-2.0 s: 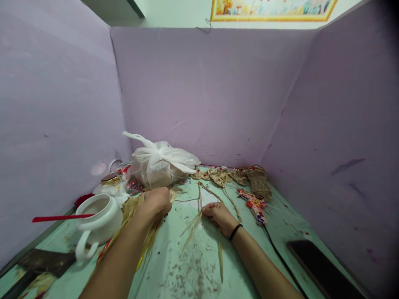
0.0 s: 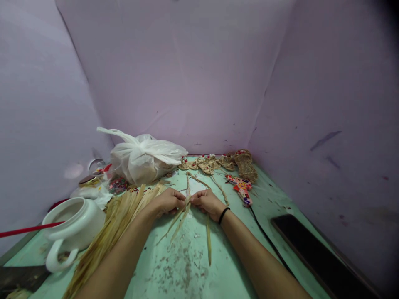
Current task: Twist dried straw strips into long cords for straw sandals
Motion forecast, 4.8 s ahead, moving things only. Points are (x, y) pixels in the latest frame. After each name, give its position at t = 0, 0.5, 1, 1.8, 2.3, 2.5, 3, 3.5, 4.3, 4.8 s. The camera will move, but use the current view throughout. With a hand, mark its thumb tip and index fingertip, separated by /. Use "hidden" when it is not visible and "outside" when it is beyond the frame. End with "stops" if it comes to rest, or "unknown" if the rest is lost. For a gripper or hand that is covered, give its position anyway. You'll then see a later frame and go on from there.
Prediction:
thin dried straw strip: (173, 223) (170, 223) (177, 228) (200, 229) (204, 227) hidden hidden hidden hidden hidden
left hand: (186, 206)/(188, 209) (183, 203)/(181, 207) (187, 204)/(186, 206) (189, 203)/(187, 203) (189, 204)/(190, 206) (190, 203)/(189, 205) (189, 203)/(185, 202) (187, 200)/(181, 199) (183, 203)/(182, 204) (193, 209)/(191, 212)

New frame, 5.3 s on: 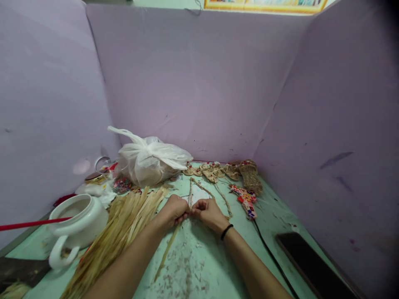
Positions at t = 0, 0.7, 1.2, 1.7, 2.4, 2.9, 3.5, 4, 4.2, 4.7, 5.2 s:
long dried straw strip: hidden hidden hidden hidden hidden hidden hidden hidden hidden (137, 225) (163, 237)
left hand: (189, 213)/(189, 215) (191, 209)/(184, 210) (187, 215)/(186, 218) (197, 223)/(195, 220) (191, 215)/(190, 219) (190, 214)/(188, 217) (186, 218)/(187, 220) (148, 188)/(147, 190) (147, 199)/(145, 199) (145, 200)/(144, 198) (180, 216)/(182, 218)
right hand: (193, 212)/(193, 213) (194, 207)/(196, 213) (193, 214)/(195, 216) (196, 215)/(194, 214) (196, 214)/(193, 217) (192, 218)/(193, 223) (191, 213)/(195, 217) stops

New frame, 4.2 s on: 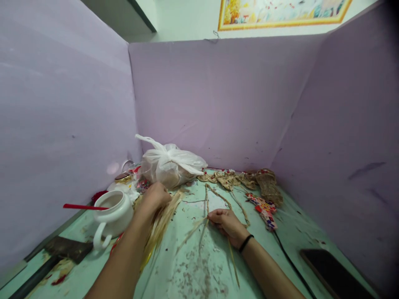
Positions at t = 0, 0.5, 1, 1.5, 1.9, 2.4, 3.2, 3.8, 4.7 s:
long dried straw strip: hidden (159, 223) (183, 235) (189, 242) (193, 250) (193, 250) (193, 254) (193, 257) (183, 266)
left hand: (168, 199)/(165, 199) (166, 200)/(164, 199) (198, 217)/(201, 220) (208, 215)/(206, 216) (205, 221)/(205, 222) (204, 220)/(204, 220) (218, 234)/(219, 227) (207, 221)/(211, 223) (209, 221)/(209, 223)
right hand: (209, 217)/(211, 220) (208, 215)/(211, 219) (208, 216)/(210, 219) (209, 217)/(211, 219) (210, 216)/(211, 218) (209, 216)/(210, 220) (215, 222)/(215, 221) (208, 218)/(211, 222) (213, 225)/(212, 227)

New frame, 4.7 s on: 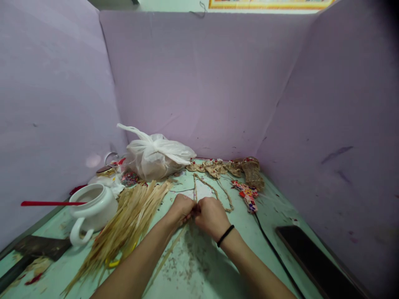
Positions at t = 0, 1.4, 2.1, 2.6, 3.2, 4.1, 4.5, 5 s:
left hand: (195, 209)/(194, 210) (190, 212)/(194, 214) (197, 211)/(196, 198) (195, 206)/(198, 209) (194, 208)/(191, 209) (191, 207)/(186, 209) stops
right hand: (198, 212)/(197, 214) (194, 206)/(197, 211) (196, 207)/(197, 208) (194, 205)/(197, 209) (199, 210)/(198, 214) (209, 215)/(207, 216) (200, 205)/(201, 208) (193, 210)/(194, 208)

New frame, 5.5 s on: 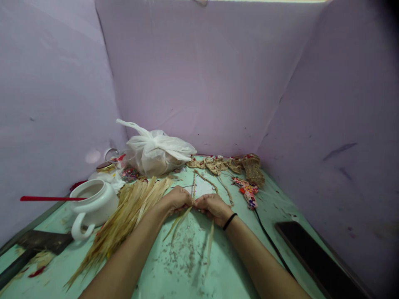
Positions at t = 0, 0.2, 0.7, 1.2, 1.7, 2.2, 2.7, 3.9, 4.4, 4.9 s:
right hand: (196, 205)/(196, 206) (195, 201)/(197, 206) (195, 204)/(199, 207) (197, 205)/(199, 206) (196, 202)/(199, 206) (198, 204)/(200, 207) (193, 201)/(199, 201) (198, 208)/(200, 208) (197, 210)/(197, 209) (197, 213)/(194, 216)

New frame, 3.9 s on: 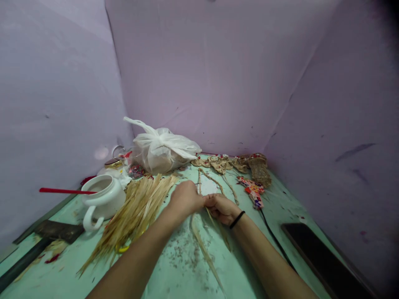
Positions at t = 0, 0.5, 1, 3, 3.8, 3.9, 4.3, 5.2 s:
pale dried straw strip: hidden hidden hidden (164, 188) (210, 213) (210, 213) (210, 214) (210, 218)
left hand: (199, 201)/(199, 202) (197, 205)/(199, 208) (197, 205)/(196, 205) (205, 208)/(200, 209) (198, 206)/(197, 207) stops
right hand: (203, 205)/(205, 205) (202, 207)/(202, 206) (202, 210)/(198, 214) (162, 168)/(163, 168) (205, 202)/(202, 206) (207, 204)/(204, 206) (209, 206)/(205, 207) (202, 207)/(202, 210)

